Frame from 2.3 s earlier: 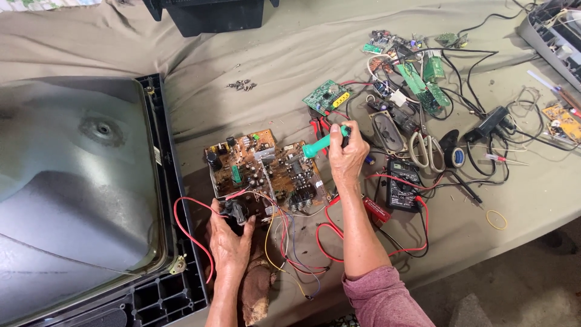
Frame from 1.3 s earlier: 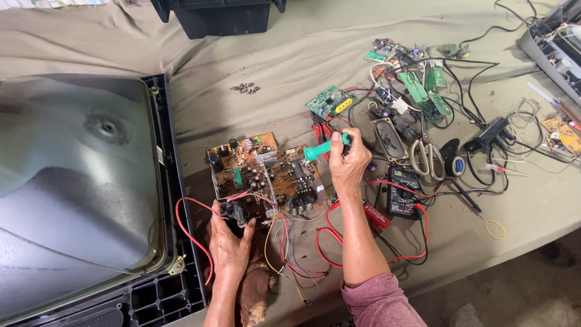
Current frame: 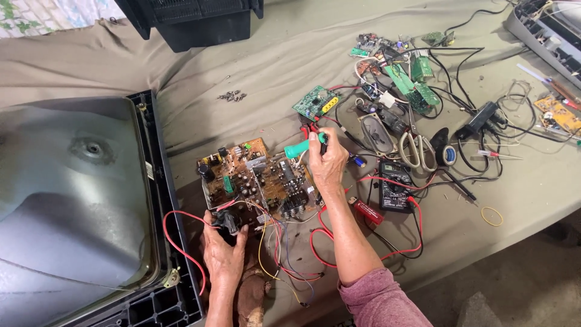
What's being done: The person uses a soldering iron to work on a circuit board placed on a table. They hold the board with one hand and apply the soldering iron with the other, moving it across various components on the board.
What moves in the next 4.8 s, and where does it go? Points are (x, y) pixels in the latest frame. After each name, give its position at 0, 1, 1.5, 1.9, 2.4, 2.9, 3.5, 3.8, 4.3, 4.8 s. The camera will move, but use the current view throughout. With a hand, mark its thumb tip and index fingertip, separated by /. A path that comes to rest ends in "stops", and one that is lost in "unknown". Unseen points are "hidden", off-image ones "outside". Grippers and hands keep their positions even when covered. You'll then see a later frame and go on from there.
right hand: (314, 135)/(317, 137) (311, 135)/(315, 137) (315, 133)/(318, 136) (311, 135)/(315, 137) (312, 134)/(316, 137) (312, 134)/(315, 137) (326, 131)/(328, 134) stops

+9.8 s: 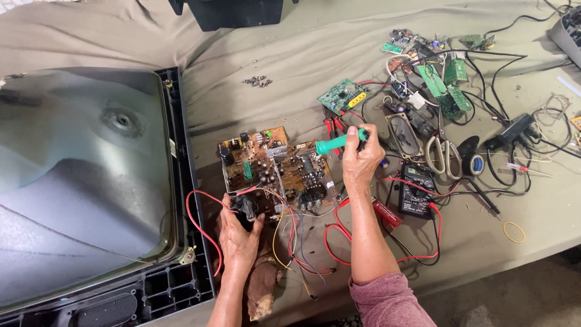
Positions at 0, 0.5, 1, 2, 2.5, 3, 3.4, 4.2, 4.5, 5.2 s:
green-handled soldering iron: (329, 144) (316, 148) (313, 149) (317, 148) (317, 148) (318, 150) (318, 150) (318, 151) (322, 150) (311, 154)
right hand: (355, 129)/(354, 132) (339, 132)/(339, 135) (334, 133)/(336, 136) (340, 132)/(340, 135) (341, 132)/(341, 134) (342, 132)/(342, 137) (341, 132)/(341, 136) (341, 133)/(341, 138) (348, 132)/(346, 136) (332, 136)/(334, 139)

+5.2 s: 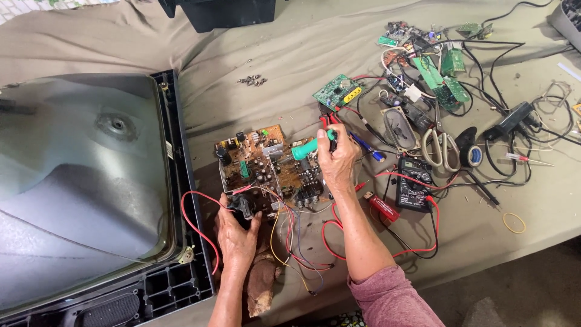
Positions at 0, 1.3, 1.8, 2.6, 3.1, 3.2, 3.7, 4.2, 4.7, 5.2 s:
green-handled soldering iron: (304, 150) (311, 150) (312, 152) (310, 153) (309, 155) (309, 155) (311, 154) (311, 155) (322, 150) (335, 147)
right hand: (323, 132)/(326, 134) (332, 130)/(334, 137) (333, 130)/(335, 137) (330, 130)/(332, 137) (327, 130)/(329, 137) (327, 131)/(330, 139) (329, 129)/(332, 138) (329, 128)/(332, 140) (346, 123)/(343, 135) (362, 120)/(360, 131)

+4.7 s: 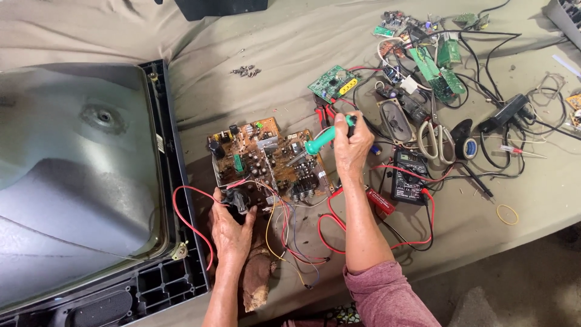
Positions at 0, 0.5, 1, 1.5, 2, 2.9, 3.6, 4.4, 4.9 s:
green-handled soldering iron: (319, 143) (332, 139) (326, 141) (327, 140) (329, 138) (325, 138) (337, 135) (342, 149) (342, 149)
right hand: (343, 114)/(340, 127) (359, 112)/(357, 124) (351, 115)/(351, 121) (352, 115)/(353, 120) (353, 115)/(354, 121) (347, 116)/(350, 120) (367, 114)/(364, 122) (377, 139)/(368, 141) (379, 143)/(371, 147)

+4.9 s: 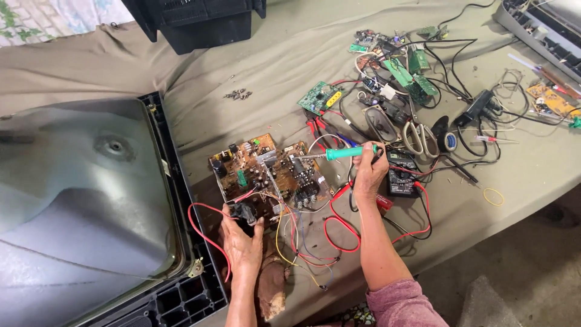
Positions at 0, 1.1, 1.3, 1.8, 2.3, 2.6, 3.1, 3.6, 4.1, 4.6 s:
green-handled soldering iron: (338, 153) (335, 154) (333, 155) (323, 160) (289, 202) (316, 203) (324, 207) (322, 198) (308, 151) (295, 131)
left hand: (259, 221)/(224, 206) (263, 218)/(222, 202) (264, 216)/(221, 201) (275, 247)/(234, 230) (304, 216)/(297, 192) (320, 220)/(315, 201) (250, 243)/(230, 234) (262, 229)/(223, 215) (263, 221)/(233, 209) (247, 236)/(230, 212)
right hand: (370, 144)/(364, 149) (368, 142)/(364, 141) (369, 143)/(361, 143) (362, 155)/(355, 153) (311, 231)/(311, 209) (335, 220)/(337, 201) (360, 208)/(349, 202) (355, 196)/(349, 189) (342, 139)/(333, 138) (324, 119)/(317, 122)

